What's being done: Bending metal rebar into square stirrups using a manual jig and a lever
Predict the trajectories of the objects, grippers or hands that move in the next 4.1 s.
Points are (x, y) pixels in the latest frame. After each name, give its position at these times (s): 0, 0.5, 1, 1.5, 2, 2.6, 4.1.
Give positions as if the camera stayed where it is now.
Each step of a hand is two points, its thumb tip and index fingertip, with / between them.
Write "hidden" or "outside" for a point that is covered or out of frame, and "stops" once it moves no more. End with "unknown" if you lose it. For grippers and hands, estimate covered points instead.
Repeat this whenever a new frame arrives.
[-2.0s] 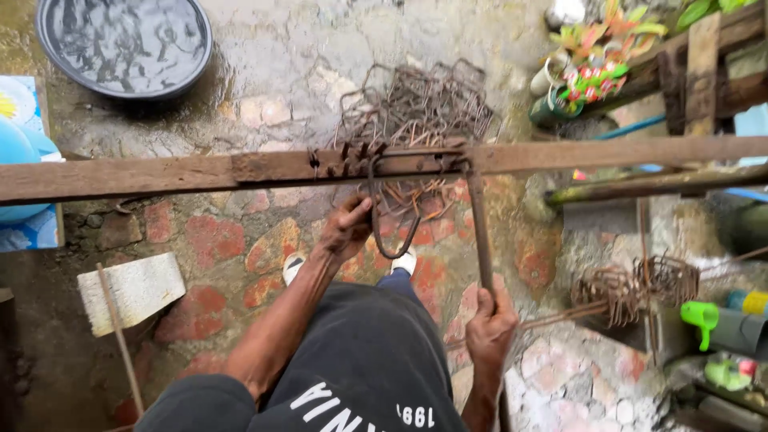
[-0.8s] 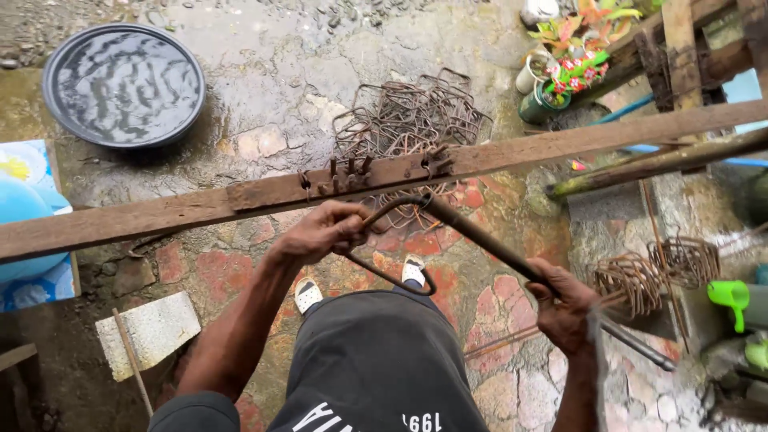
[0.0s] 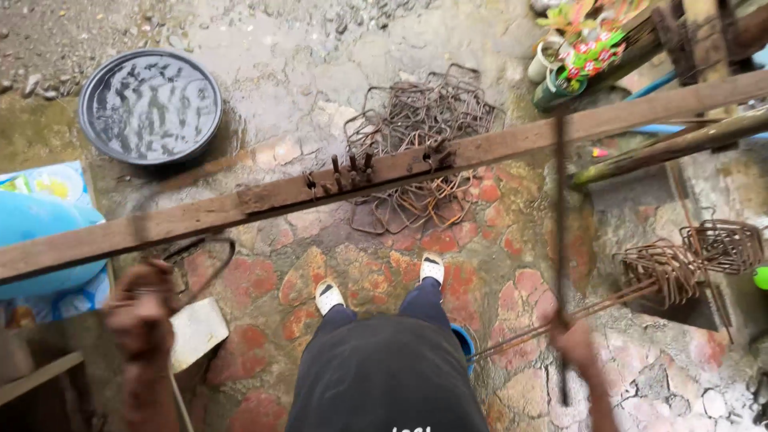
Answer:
bent rebar stirrup: (142, 228) (223, 232) (230, 238) (237, 241) (226, 238) (229, 229) (285, 229)
metal pipe lever: (560, 252) (524, 331) (426, 293) (436, 307) (422, 304) (418, 299) (619, 186)
left hand: (160, 274)/(169, 271) (224, 262)/(239, 271) (229, 257)/(246, 267) (237, 259)/(253, 267) (226, 259)/(245, 266) (233, 252)/(248, 257) (281, 260)/(299, 263)
right hand: (544, 306)/(546, 309) (499, 355)/(495, 348) (430, 300)/(417, 292) (442, 306)/(436, 302) (431, 307)/(426, 307) (416, 294)/(424, 303) (590, 254)/(592, 269)

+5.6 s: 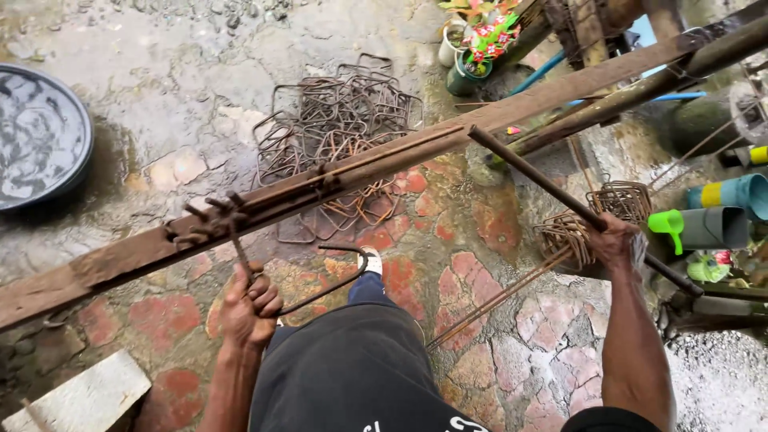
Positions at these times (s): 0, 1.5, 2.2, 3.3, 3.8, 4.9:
bent rebar stirrup: (239, 246) (246, 235) (249, 237) (260, 246) stops
metal pipe lever: (582, 211) (529, 96) (470, 119) (469, 112) (472, 107) (464, 109)
left hand: (237, 263)/(258, 267) (249, 250)/(266, 258) (254, 253)/(271, 259) (267, 272)/(279, 257) (265, 272)/(278, 259) (261, 270)/(276, 260)
right hand: (583, 218)/(595, 227) (556, 81)/(552, 80) (488, 123)/(491, 109) (521, 125)/(522, 85) stops

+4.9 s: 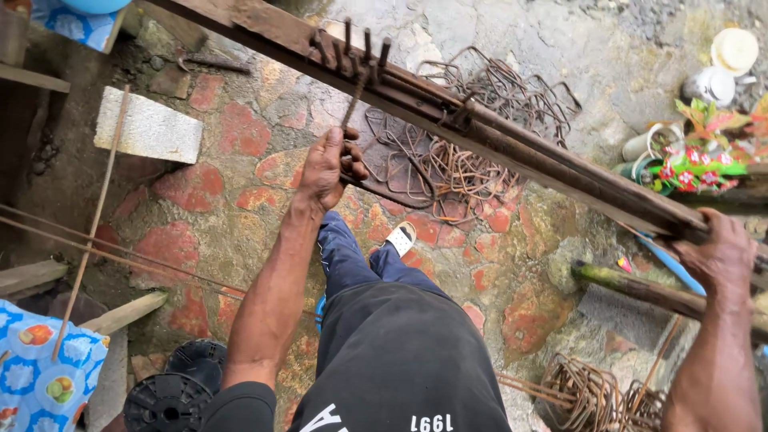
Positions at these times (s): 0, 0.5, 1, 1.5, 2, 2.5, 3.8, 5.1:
left hand: (339, 128)/(355, 135) (338, 125)/(355, 132) (335, 124)/(350, 132) (338, 123)/(353, 133) (341, 124)/(356, 133) (342, 125)/(356, 135) (335, 137)/(355, 146) (337, 143)/(343, 151)
right hand: (659, 240)/(702, 209) (719, 234)/(741, 238) (717, 252)/(729, 258) (717, 253)/(732, 263) (702, 249)/(722, 264) (694, 244)/(722, 261) (704, 246)/(713, 257) unknown

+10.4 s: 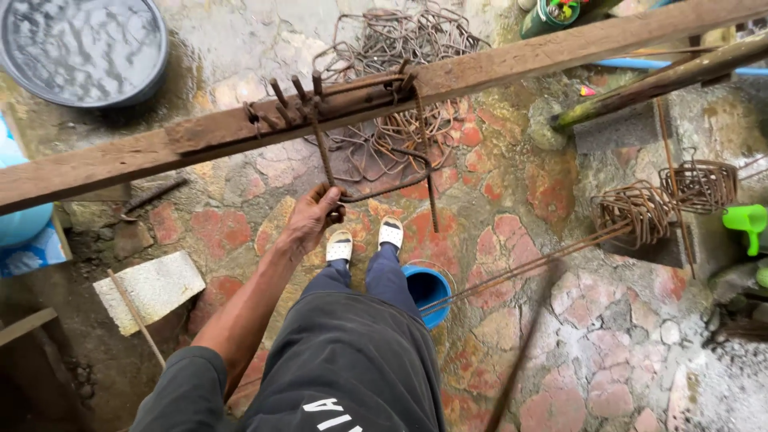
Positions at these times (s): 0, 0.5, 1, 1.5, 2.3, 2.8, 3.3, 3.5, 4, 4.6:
bent rebar stirrup: (323, 150) (324, 142) (320, 152) (386, 70) (325, 150) (317, 124) (318, 132) stops
metal pipe lever: hidden hidden (497, 269) (515, 247) (494, 220) (478, 199) (468, 221) (474, 226) (568, 153) (412, 111)
left hand: (339, 187)/(342, 190) (336, 177)/(348, 182) (331, 185)/(344, 188) (365, 43)/(364, 40) (379, 172)/(386, 158) (308, 140)/(330, 141) (312, 160)/(336, 166) (313, 159)/(336, 164) (312, 155)/(336, 159) (316, 158)/(339, 166)

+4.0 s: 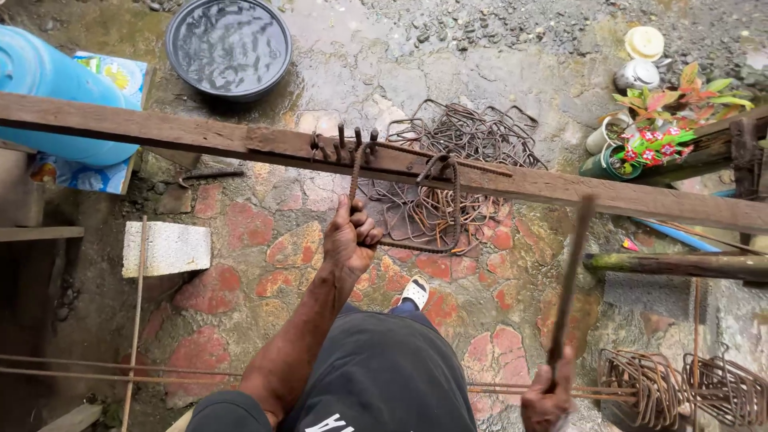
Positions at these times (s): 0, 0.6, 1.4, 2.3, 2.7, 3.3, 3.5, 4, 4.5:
metal pipe lever: (568, 288) (434, 194) (402, 208) (541, 273) (537, 265) (554, 260) (581, 263) (627, 236) (634, 223)
right hand: (547, 366)/(574, 352) (459, 279)/(468, 242) (418, 286)/(427, 255) (542, 348)/(561, 327) (553, 328)/(567, 305) (567, 294)/(571, 273) (595, 283)/(594, 278) (631, 248)/(639, 238) (633, 228)/(652, 220)

